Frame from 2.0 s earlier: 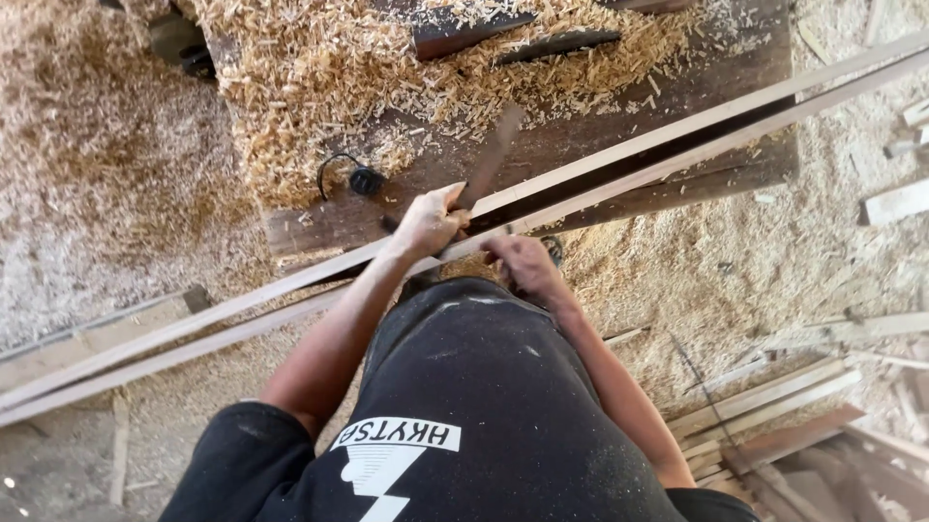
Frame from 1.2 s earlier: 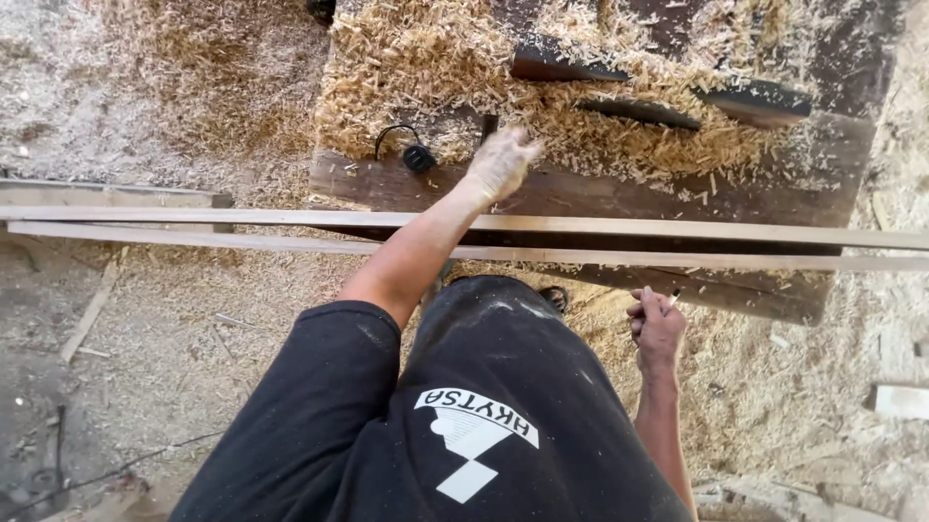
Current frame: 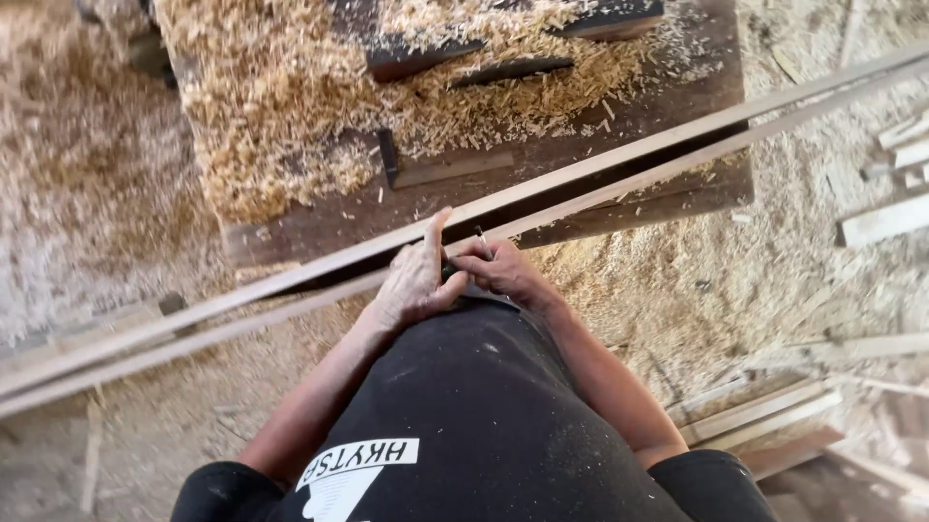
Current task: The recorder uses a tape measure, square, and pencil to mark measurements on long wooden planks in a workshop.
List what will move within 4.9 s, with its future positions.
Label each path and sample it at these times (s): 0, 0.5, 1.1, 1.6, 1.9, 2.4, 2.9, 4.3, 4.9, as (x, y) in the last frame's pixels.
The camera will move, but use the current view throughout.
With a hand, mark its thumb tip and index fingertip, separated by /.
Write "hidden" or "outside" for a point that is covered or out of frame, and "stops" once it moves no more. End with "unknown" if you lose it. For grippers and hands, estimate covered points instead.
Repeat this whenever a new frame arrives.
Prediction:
black tape measure with yellow blade: (447, 270) (252, 337) (250, 325) (261, 318) (284, 307) (290, 308) (295, 309) (316, 277) (318, 278)
white pencil with black end: (482, 241) (587, 137) (567, 147) (702, 98) (736, 63) (729, 69) (736, 66) (579, 178) (580, 176)
left hand: (455, 276)/(435, 211) (301, 319)/(306, 314) (307, 302)/(285, 309) (306, 299)/(293, 300) (323, 292)/(303, 298) (325, 292)/(303, 299) (326, 292)/(305, 302) (330, 279)/(306, 286) (332, 280)/(307, 287)
right hand: (452, 263)/(447, 268) (537, 160)/(542, 156) (548, 168)/(558, 166) (675, 111)/(685, 113) (710, 89)/(715, 87) (705, 95)/(713, 95) (707, 92)/(714, 92) (547, 177)/(546, 176) (548, 174)/(550, 176)

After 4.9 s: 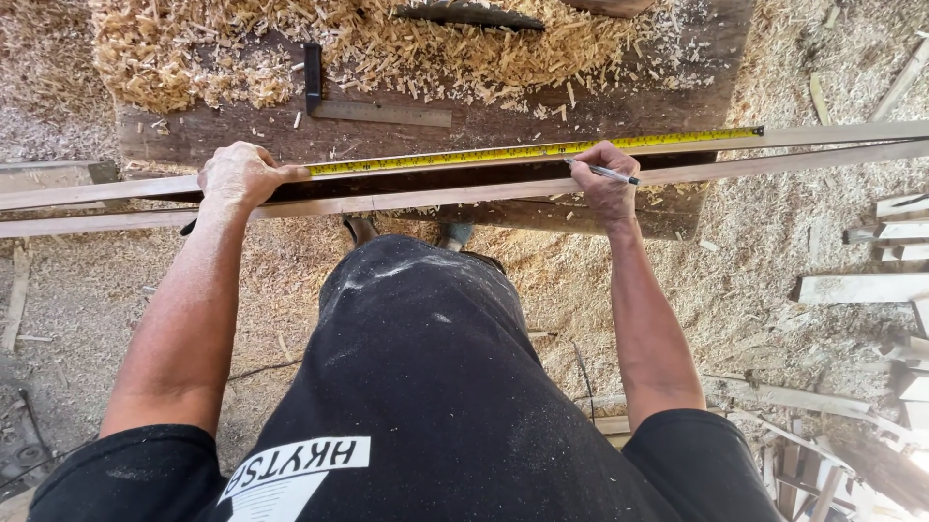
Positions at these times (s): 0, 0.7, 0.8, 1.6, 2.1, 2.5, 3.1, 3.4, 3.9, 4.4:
black tape measure with yellow blade: (300, 171) (303, 163) (304, 164) (302, 167) (300, 171) (311, 176) (330, 181) (362, 170) (363, 154) (339, 178)
white pencil with black end: (607, 173) (818, 172) (815, 166) (809, 169) (809, 169) (857, 172) (597, 234) (586, 199) (584, 128) (564, 146)
left hand: (308, 178)/(275, 175) (310, 173)/(277, 168) (310, 173)/(277, 168) (311, 176)/(277, 170) (308, 175)/(273, 172) (320, 179)/(282, 186) (338, 184)/(298, 183) (371, 173)/(331, 168) (368, 157)/(327, 158) (337, 185)/(307, 181)
right hand: (577, 157)/(578, 160) (784, 145)/(792, 138) (784, 143)/(784, 146) (777, 147)/(780, 143) (773, 148)/(772, 148) (821, 140)/(829, 140) (575, 200)/(573, 208) (568, 172)/(560, 185) (565, 146)/(571, 119) (554, 152)/(560, 146)

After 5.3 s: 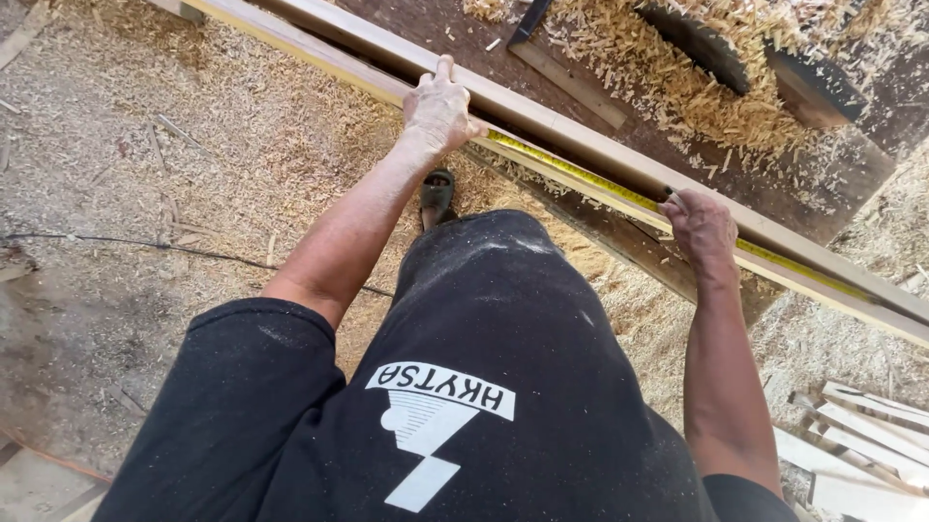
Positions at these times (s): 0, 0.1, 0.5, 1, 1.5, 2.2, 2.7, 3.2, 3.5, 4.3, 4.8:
black tape measure with yellow blade: (480, 132) (483, 129) (483, 127) (481, 125) (471, 121) (452, 98) (452, 101) (455, 100) (455, 98) (448, 91) (444, 94)
white pencil with black end: (675, 197) (676, 197) (676, 199) (677, 199) (694, 191) (717, 228) (723, 229) (725, 229) (726, 228) (843, 325) (828, 324)
left hand: (487, 138)/(458, 114) (487, 135)/(456, 110) (487, 131)/(457, 101) (487, 131)/(457, 111) (476, 130)/(442, 112) (456, 111)/(426, 96) (458, 112)/(427, 97) (459, 113)/(428, 96) (460, 112)/(427, 93) (455, 106)/(423, 80) (449, 109)/(419, 80)
right hand: (662, 209)/(673, 218) (665, 205)/(675, 214) (661, 208)/(673, 212) (658, 209)/(674, 216) (677, 198)/(694, 219) (696, 212)/(693, 211) (702, 211)/(698, 212) (703, 213)/(699, 214) (701, 212)/(697, 213) (832, 297)/(831, 293) (817, 298)/(818, 293)

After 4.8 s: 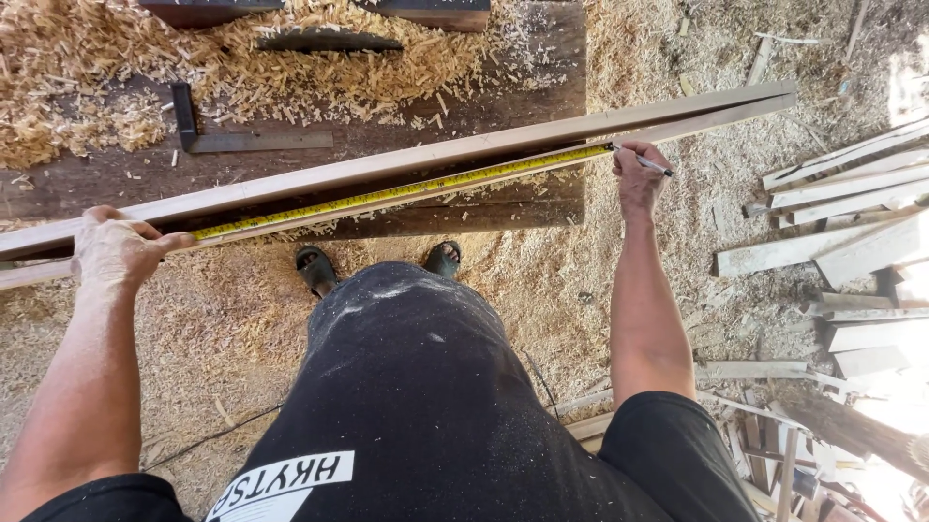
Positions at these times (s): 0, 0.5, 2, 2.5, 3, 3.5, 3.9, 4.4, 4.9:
black tape measure with yellow blade: (184, 236) (183, 244) (79, 361) outside (2, 276) (15, 274) (66, 260) (98, 261) (97, 258)
white pencil with black end: (646, 162) (639, 213) (443, 246) (371, 183) (377, 175) (392, 174) (440, 176) (463, 159) (488, 154)
left hand: (195, 245)/(155, 242) (195, 253)/(158, 252) (92, 369)/(71, 364) outside (11, 284)/outside (22, 283)/outside (90, 261)/(56, 268) (111, 264)/(72, 264) (120, 267)/(75, 271)
right hand: (621, 149)/(620, 144) (613, 188)/(620, 193) (444, 248)/(449, 257) (375, 184)/(388, 185) (380, 184)/(397, 185) (392, 189)/(407, 184) (430, 186)/(443, 185) (450, 175)/(462, 177) (466, 147)/(459, 170)

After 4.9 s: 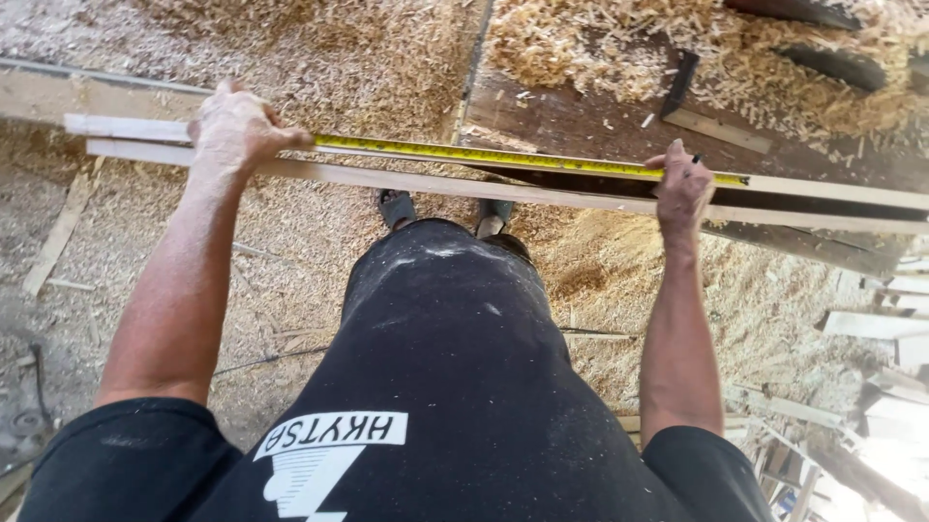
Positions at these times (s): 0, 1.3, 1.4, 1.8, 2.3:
black tape measure with yellow blade: (305, 139) (293, 134) (293, 134) (294, 136) (325, 152)
white pencil with black end: (692, 162) (620, 186) (620, 184) (621, 183) (550, 196)
right hand: (674, 147)/(649, 168) (587, 171)/(589, 172) (587, 170)/(589, 172) (587, 169)/(590, 172) (514, 180)/(516, 181)

